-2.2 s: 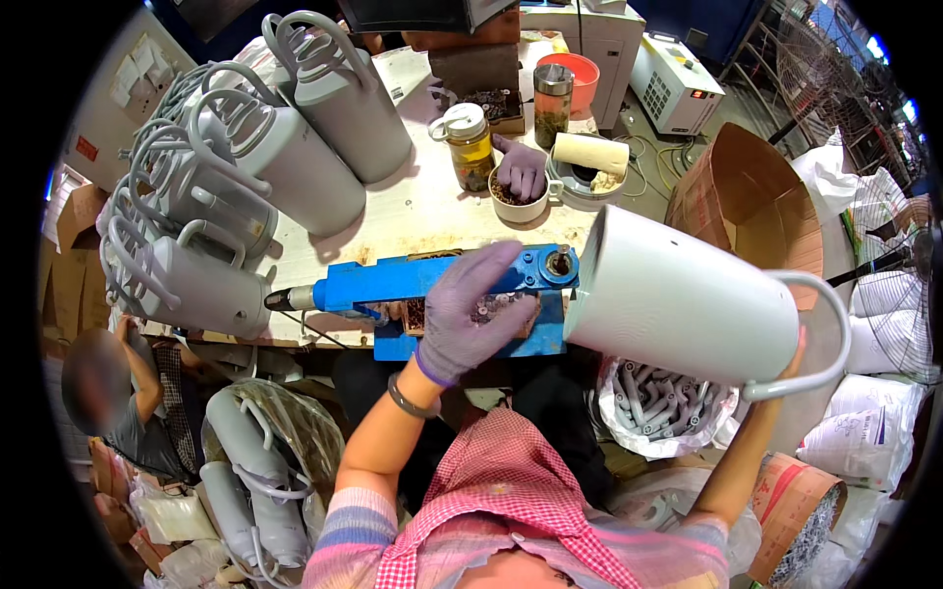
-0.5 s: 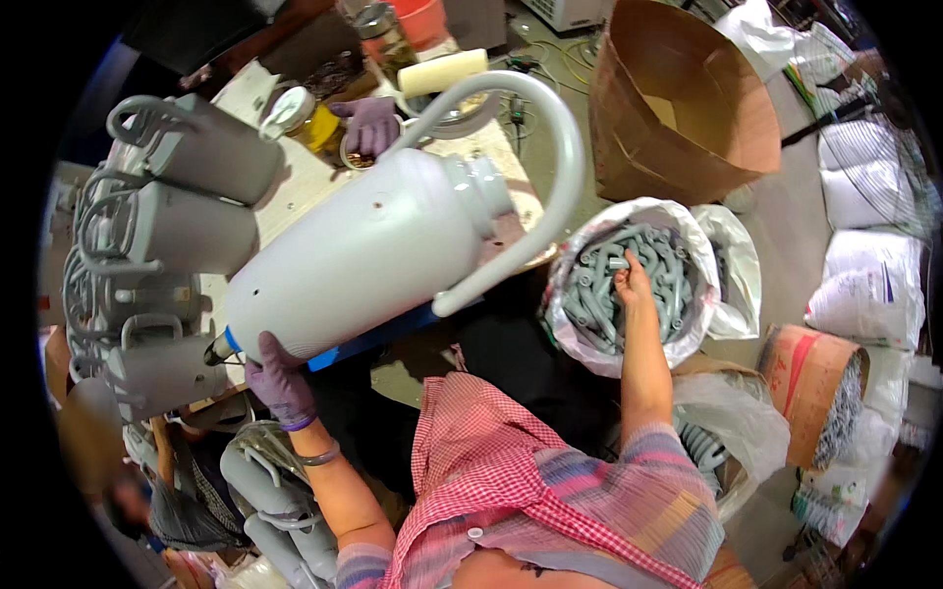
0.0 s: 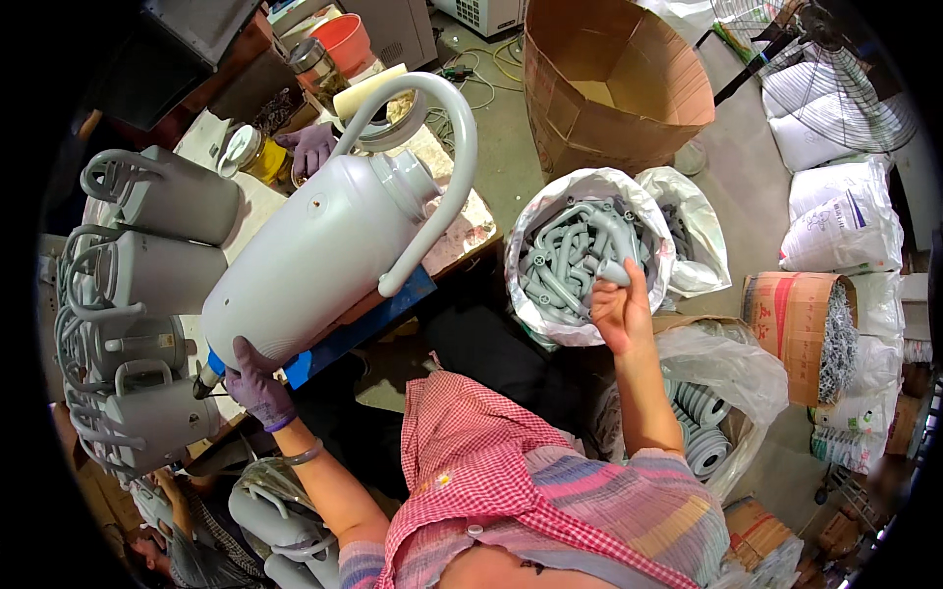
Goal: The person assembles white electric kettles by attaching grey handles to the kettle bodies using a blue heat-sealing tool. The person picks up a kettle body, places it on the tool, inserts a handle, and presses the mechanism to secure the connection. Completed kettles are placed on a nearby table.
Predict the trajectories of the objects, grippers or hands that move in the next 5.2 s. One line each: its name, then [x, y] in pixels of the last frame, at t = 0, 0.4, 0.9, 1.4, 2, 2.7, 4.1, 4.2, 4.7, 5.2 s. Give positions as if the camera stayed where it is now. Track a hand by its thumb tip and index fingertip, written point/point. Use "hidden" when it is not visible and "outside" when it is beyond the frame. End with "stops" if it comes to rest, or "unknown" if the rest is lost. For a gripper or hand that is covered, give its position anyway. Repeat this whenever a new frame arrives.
grey kettle body with carry loop: [314, 262] [318, 257] [308, 265] [302, 274] [289, 281] [288, 284] [496, 218] [499, 226] [486, 216] [489, 226]
grey plastic side handle: [613, 269] [618, 267] [635, 236] [200, 176] [224, 220] [229, 229] [542, 135] [551, 141] [551, 152] [542, 162]
left hand: [229, 343]/[231, 330] [239, 336]/[238, 323] [250, 338]/[244, 329] [257, 330]/[256, 321] [261, 335]/[259, 329] [262, 333]/[261, 323] [317, 315]/[314, 308] [300, 325]/[296, 320] [337, 214]/[332, 204] [351, 226]/[343, 198]
right hand: [629, 264]/[612, 264] [636, 264]/[634, 252] [642, 251]/[631, 218] [218, 166]/[262, 169] [230, 223]/[259, 204] [232, 229]/[265, 204] [560, 146]/[578, 154] [573, 154]/[585, 159] [565, 171]/[575, 165] [554, 180]/[565, 172]

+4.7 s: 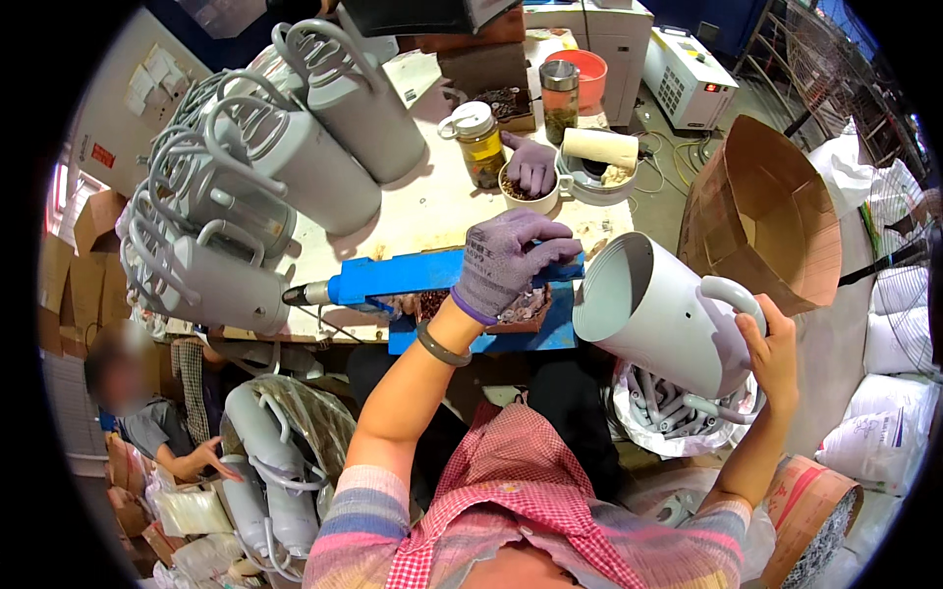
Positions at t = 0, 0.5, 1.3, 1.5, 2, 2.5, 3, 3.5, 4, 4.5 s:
grey kettle body with carry loop: [663, 314] [660, 322] [647, 341] [644, 343] [645, 345] [647, 334] [662, 315] [597, 255] [604, 265] [592, 263]
grey plastic side handle: [734, 293] [723, 296] [713, 313] [710, 315] [709, 323] [714, 313] [723, 269] [609, 183] [602, 213] [597, 231]
left hand: [570, 248]/[568, 236] [568, 262]/[571, 234] [492, 292]/[489, 254] [474, 292]/[469, 266] [461, 290]/[457, 281] [558, 245]/[563, 226] [564, 260]/[560, 219] [524, 256]/[537, 266] [533, 257]/[545, 271] [536, 263]/[550, 273]
right hand: [738, 314]/[743, 311] [727, 315]/[733, 311] [722, 329]/[726, 332] [717, 335]/[724, 330] [714, 342]/[723, 340] [723, 330]/[724, 328] [733, 279]/[747, 291] [592, 193]/[637, 196] [582, 198]/[620, 219] [585, 222]/[625, 227]

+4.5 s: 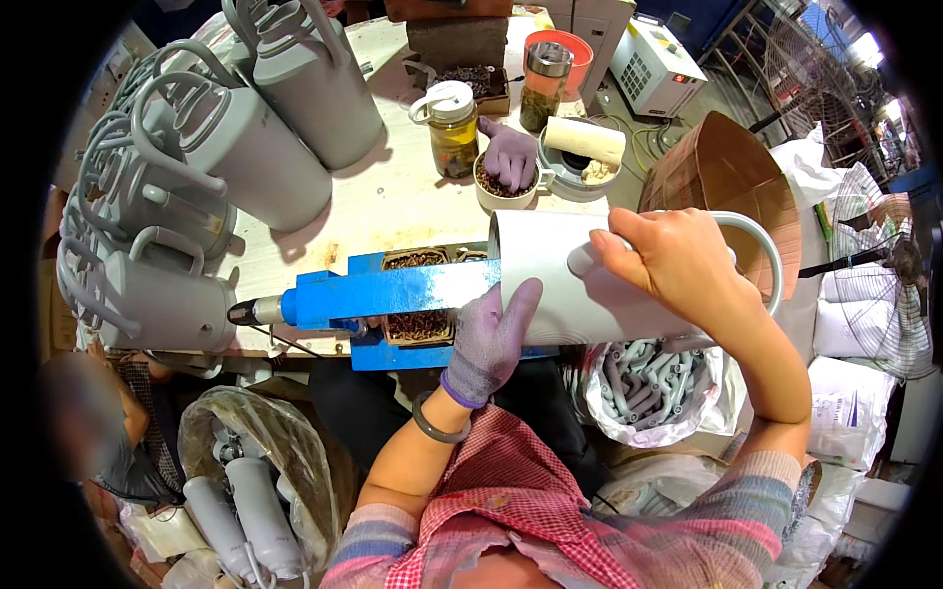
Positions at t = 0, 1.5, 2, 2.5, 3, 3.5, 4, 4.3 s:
grey kettle body with carry loop: [597, 283] [610, 501] [525, 389] [506, 418] [454, 482] [306, 511] [259, 505] [230, 533]
grey plastic side handle: [607, 250] [677, 420] [536, 286] [508, 307] [390, 376] [241, 500] [206, 464] [252, 545]
round grey kettle base cap: hidden [681, 571] [611, 529] [685, 480] [613, 519] [427, 447] [316, 409] [266, 413]
left hand: [533, 281]/[539, 285] [542, 425]/[557, 412] [423, 391]/[424, 359] [382, 405]/[393, 380] [277, 444]/[297, 430] [229, 565]/[200, 541] outside/[197, 569] outside
right hand: [598, 241]/[635, 246] [709, 456]/[696, 452] [599, 517]/[612, 530] [665, 519]/[673, 490] [573, 567]/[599, 522] [462, 407]/[389, 363] [363, 382]/[339, 363] [278, 377]/[261, 379]

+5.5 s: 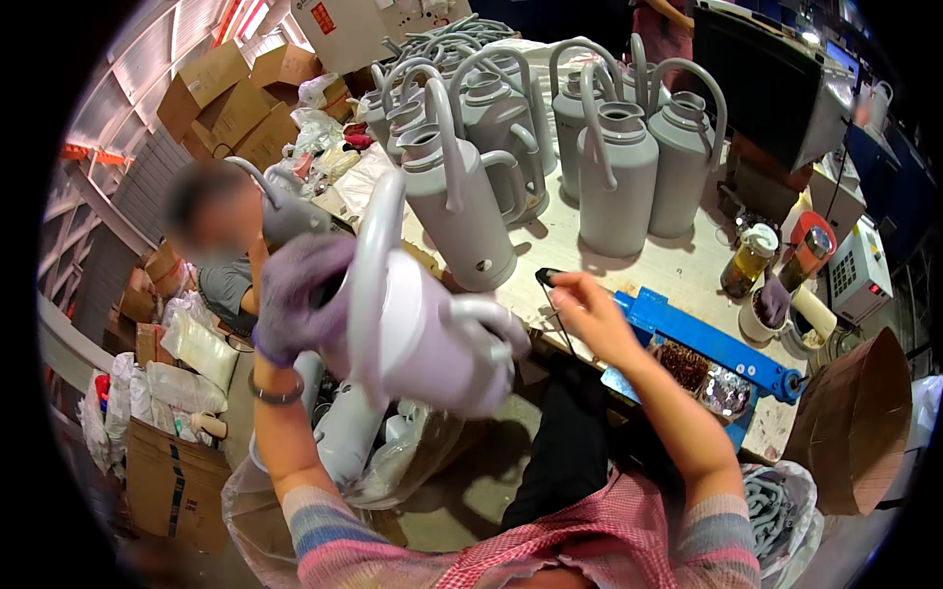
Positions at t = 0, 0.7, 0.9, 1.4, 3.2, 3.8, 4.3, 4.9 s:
grey kettle body with carry loop: [420, 339] [417, 263] [407, 287] [392, 320] [504, 197] stops
grey kettle body with carry loop: [616, 184] [612, 186] [610, 182] [610, 182] [694, 320] [786, 496] [828, 500] [785, 493]
grey kettle with side handle: [458, 211] [458, 211] [458, 211] [445, 208] [592, 146] stops
grey plastic side handle: [489, 317] [473, 224] [457, 249] [443, 296] [550, 162] stops
round grey kettle base cap: [489, 368] [454, 301] [444, 318] [420, 337] hidden hidden hidden hidden
left hand: [360, 286]/[362, 248] [387, 198]/[381, 181] [367, 226]/[362, 208] [351, 283]/[344, 256] [571, 365]/[575, 325] [687, 372]/[689, 353] [682, 372]/[680, 364] [798, 380]/[799, 370]
right hand: [555, 298]/[555, 286] [582, 92]/[602, 89] [521, 144]/[559, 97] [488, 186]/[517, 173] unknown

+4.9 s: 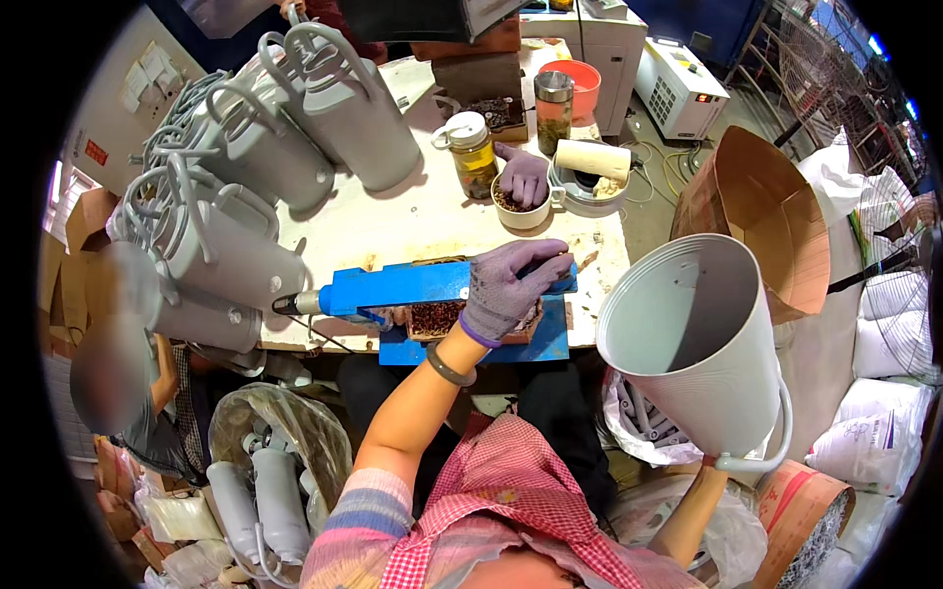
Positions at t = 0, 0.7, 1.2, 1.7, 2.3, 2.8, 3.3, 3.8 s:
grey kettle body with carry loop: [695, 342] [691, 334] [682, 333] [671, 348] [660, 287] [496, 298] [486, 300] [459, 297]
left hand: [560, 261]/[560, 248] [481, 297]/[469, 251] [505, 283]/[506, 260] [554, 268]/[563, 246] [514, 292]/[512, 252] [377, 318]/[397, 333] [366, 318]/[384, 335] [356, 325]/[357, 311]
right hand: [763, 409]/[750, 389] [763, 404]/[750, 382] [762, 408]/[751, 384] [759, 419]/[750, 398] [781, 284]/[761, 272] [640, 255]/[627, 248] [632, 255]/[618, 244] [683, 342]/[678, 345]

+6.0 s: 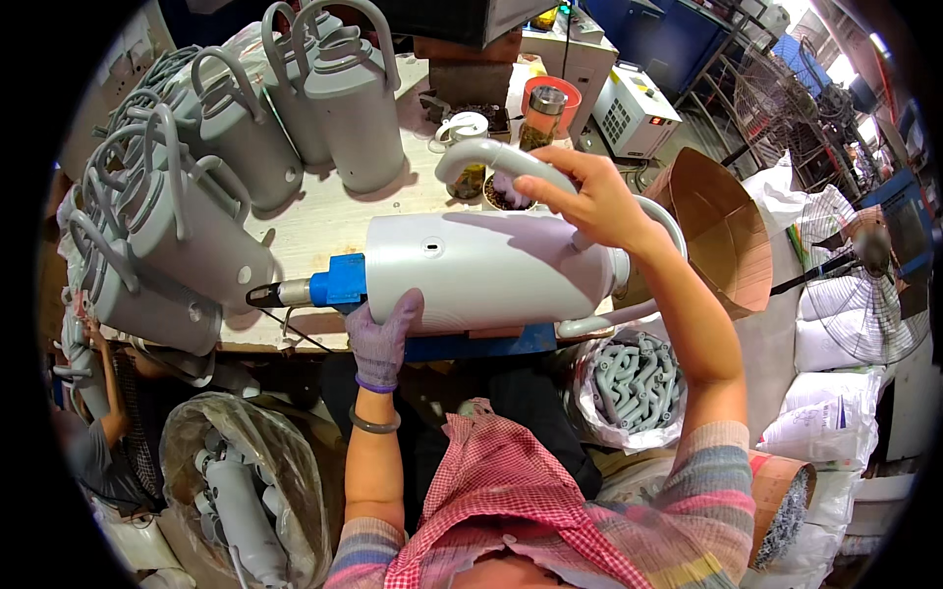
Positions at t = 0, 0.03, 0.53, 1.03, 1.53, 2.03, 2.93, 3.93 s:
grey kettle body with carry loop: [486, 272] [485, 272] [486, 271] [485, 273] [555, 262] [635, 332] [637, 314] [637, 325]
grey plastic side handle: [504, 158] [502, 164] [491, 183] [486, 198] [551, 163] [700, 281] [698, 296] [698, 307]
left hand: [414, 296]/[404, 293] [414, 296]/[405, 294] [418, 299]/[409, 298] [420, 300]/[415, 295] [359, 312]/[352, 290] [428, 299]/[419, 295] [573, 254]/[571, 240] [503, 286]/[500, 236]
right hand: [523, 186]/[525, 172] [520, 191]/[522, 175] [510, 210]/[512, 185] [506, 222]/[509, 199] [550, 176]/[567, 171] [708, 291]/[703, 295] [702, 311]/[702, 299] [703, 323]/[701, 314]

